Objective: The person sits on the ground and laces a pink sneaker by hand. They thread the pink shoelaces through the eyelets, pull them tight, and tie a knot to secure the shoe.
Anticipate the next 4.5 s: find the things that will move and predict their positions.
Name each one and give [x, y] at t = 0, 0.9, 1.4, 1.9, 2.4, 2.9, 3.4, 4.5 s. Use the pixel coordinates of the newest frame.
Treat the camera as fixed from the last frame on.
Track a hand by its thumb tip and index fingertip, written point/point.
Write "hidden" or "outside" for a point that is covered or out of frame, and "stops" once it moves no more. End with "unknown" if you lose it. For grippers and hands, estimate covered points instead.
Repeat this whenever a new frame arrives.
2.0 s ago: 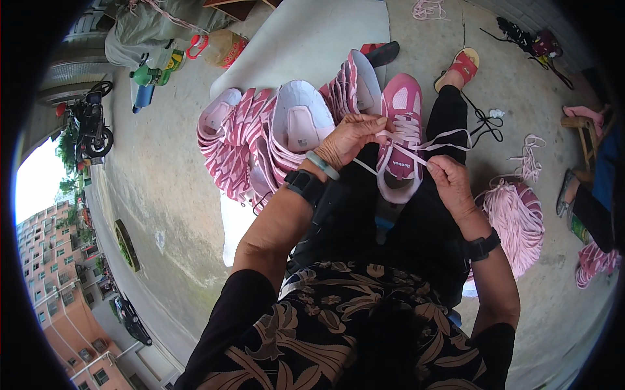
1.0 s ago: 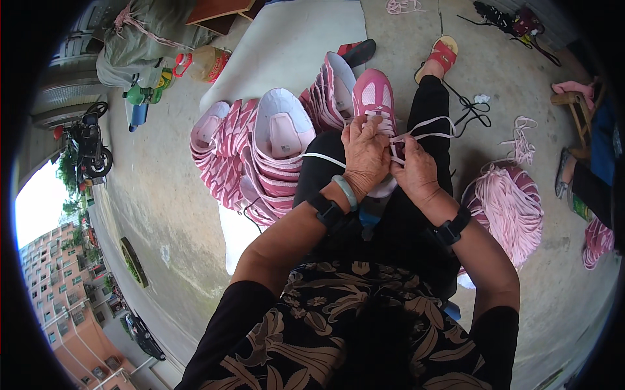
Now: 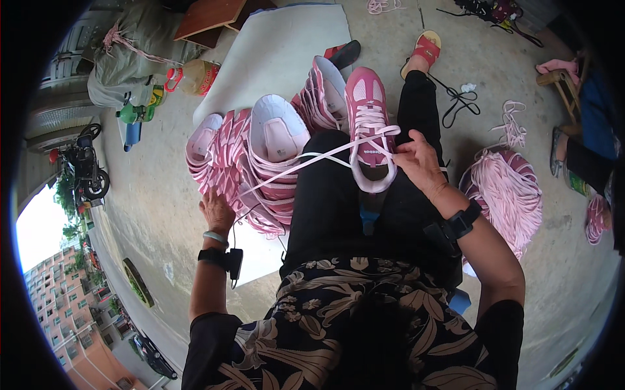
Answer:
left hand: [228, 200]/[228, 198] [356, 135]/[354, 126] [365, 133]/[363, 129] [346, 141]/[348, 135] [324, 186]/[323, 189] [218, 212]/[218, 205] [311, 175]/[311, 185] [341, 142]/[344, 147]
right hand: [398, 154]/[406, 137] [387, 161]/[397, 151] [389, 161]/[396, 153] [405, 156]/[410, 155] [454, 173]/[456, 159] [545, 205]/[545, 198] [434, 159]/[431, 169] [391, 133]/[395, 136]

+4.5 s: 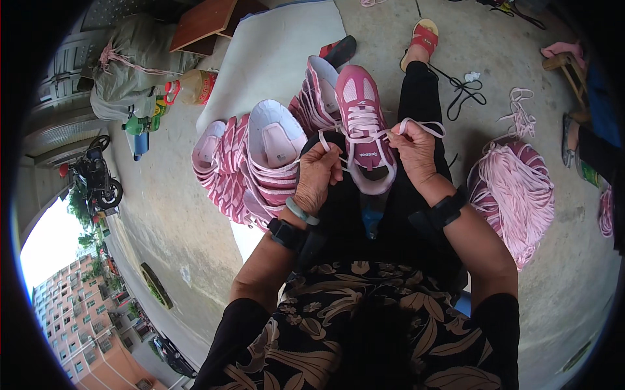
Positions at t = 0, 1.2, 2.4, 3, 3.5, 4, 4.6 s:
pink shoelace: [364, 130] [366, 128] [374, 119] [370, 121] [363, 117] [367, 121] [362, 116]
left hand: [336, 147]/[340, 152] [344, 143]/[340, 136] [366, 154]/[357, 138] [353, 148]/[347, 142] [349, 147]/[349, 139] [350, 149]/[350, 135] [347, 146]/[347, 131]
right hand: [389, 133]/[392, 136] [392, 135]/[386, 126] [403, 140]/[407, 135] [398, 143]/[403, 137] [361, 142]/[360, 138] [425, 155]/[428, 155] [362, 144]/[358, 139]

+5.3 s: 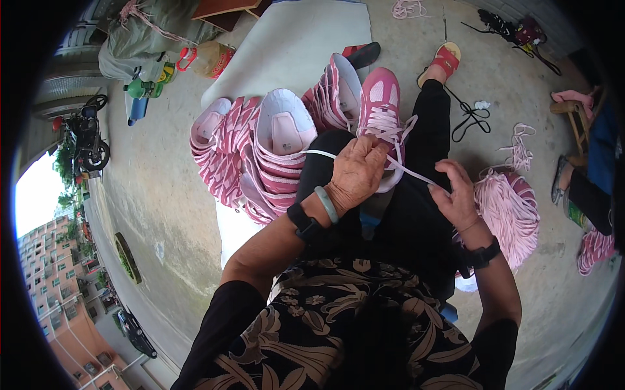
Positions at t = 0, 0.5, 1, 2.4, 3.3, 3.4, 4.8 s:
left hand: [380, 159]/[384, 142] [394, 149]/[393, 148] [229, 167]/[230, 170] [233, 119]/[232, 118] [297, 141]/[291, 155] [306, 145]/[301, 158] [361, 139]/[363, 149]
right hand: [437, 189]/[442, 171] [400, 156]/[401, 148] [402, 158]/[401, 147] [461, 139]/[458, 154] [409, 146]/[410, 150] [408, 146]/[410, 150] [411, 154]/[418, 154]

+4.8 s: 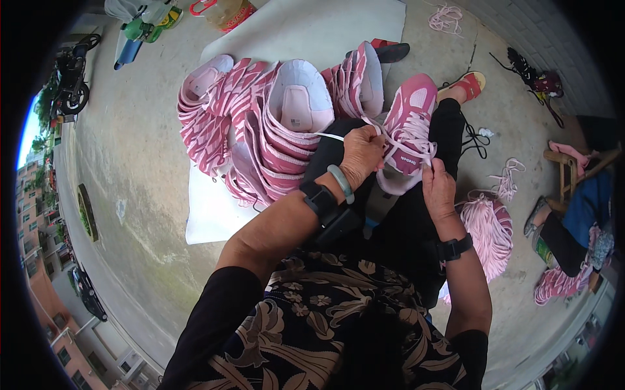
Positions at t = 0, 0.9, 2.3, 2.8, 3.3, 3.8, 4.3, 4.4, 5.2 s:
pink shoelace: [411, 137] [410, 134] [420, 138] [422, 151] [415, 145] stops
pink sneaker upper: [300, 98] [300, 98] [300, 98] [300, 98] [303, 98] [303, 100] [312, 117] [331, 145] [329, 128]
left hand: [384, 138]/[384, 148] [400, 147]/[395, 147] [412, 169]/[415, 165] [376, 174]/[374, 174] [288, 104]/[283, 101] [277, 98]/[277, 94] [250, 131]/[251, 127] [259, 169]/[262, 164] [319, 159]/[320, 152]
right hand: [426, 165]/[431, 166] [427, 167]/[430, 174] [422, 175]/[428, 163] [429, 170]/[432, 157] [443, 176]/[438, 170] [442, 172]/[437, 169] [427, 166]/[428, 161] [418, 161]/[425, 157] [418, 145]/[423, 145]

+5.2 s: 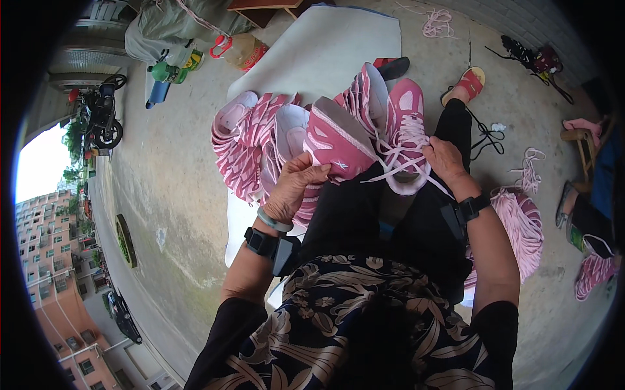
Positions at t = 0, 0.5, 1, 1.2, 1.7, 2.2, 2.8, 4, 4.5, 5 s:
pink sneaker upper: [406, 136] [413, 110] [415, 134] [410, 134] [422, 94] [428, 94] [428, 94] hidden hidden hidden
pink sneaker upper: [338, 141] [381, 146] [373, 140] [366, 136] [400, 153] stops
white cord: [358, 158] [358, 158] [358, 158] [358, 158] [358, 158] [358, 158] [326, 191] [313, 187] [319, 180] [328, 177]
left hand: [329, 167]/[330, 161] [403, 205]/[400, 203] [370, 184]/[373, 180] [365, 169]/[359, 173] [393, 215]/[389, 210] [389, 176]/[383, 166] [369, 218]/[355, 214] [365, 172]/[358, 177] [388, 183]/[382, 187] [395, 170]/[387, 168]
right hand: [425, 147]/[431, 147] [431, 146]/[434, 147] [428, 145]/[433, 145] [428, 144]/[429, 147] [430, 142]/[425, 148] [406, 176]/[434, 143] [407, 177]/[439, 139] [427, 82]/[414, 85] [404, 103]/[417, 95] [419, 103]/[428, 92]

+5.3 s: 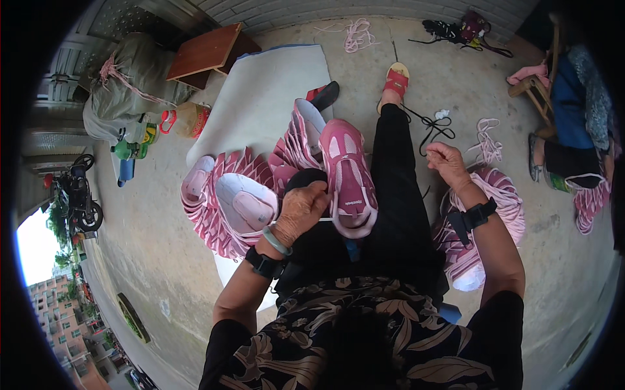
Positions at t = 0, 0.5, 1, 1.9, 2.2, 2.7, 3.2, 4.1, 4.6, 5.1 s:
pink shoelace: hidden hidden hidden [460, 193] [454, 193] [400, 212] [365, 190] [363, 182] [348, 165] [348, 164]
white cord: [324, 219] [298, 218] [295, 223] [294, 227] [306, 223] [285, 219] stops
left hand: [326, 196]/[323, 188] [278, 207]/[281, 208] [285, 206]/[286, 208] [288, 206]/[286, 209] [304, 198]/[306, 201] [347, 229]/[351, 235] [341, 203]/[342, 198] [358, 187]/[355, 185] [345, 173]/[341, 171] [347, 176]/[341, 169]
right hand: [428, 155]/[425, 151] [476, 215]/[476, 212] [459, 196]/[461, 193] [461, 194]/[464, 192] [450, 189]/[449, 191] [459, 202]/[460, 206] [437, 178]/[438, 164] [372, 178]/[367, 170] [361, 166]/[363, 166] [359, 169]/[362, 168]

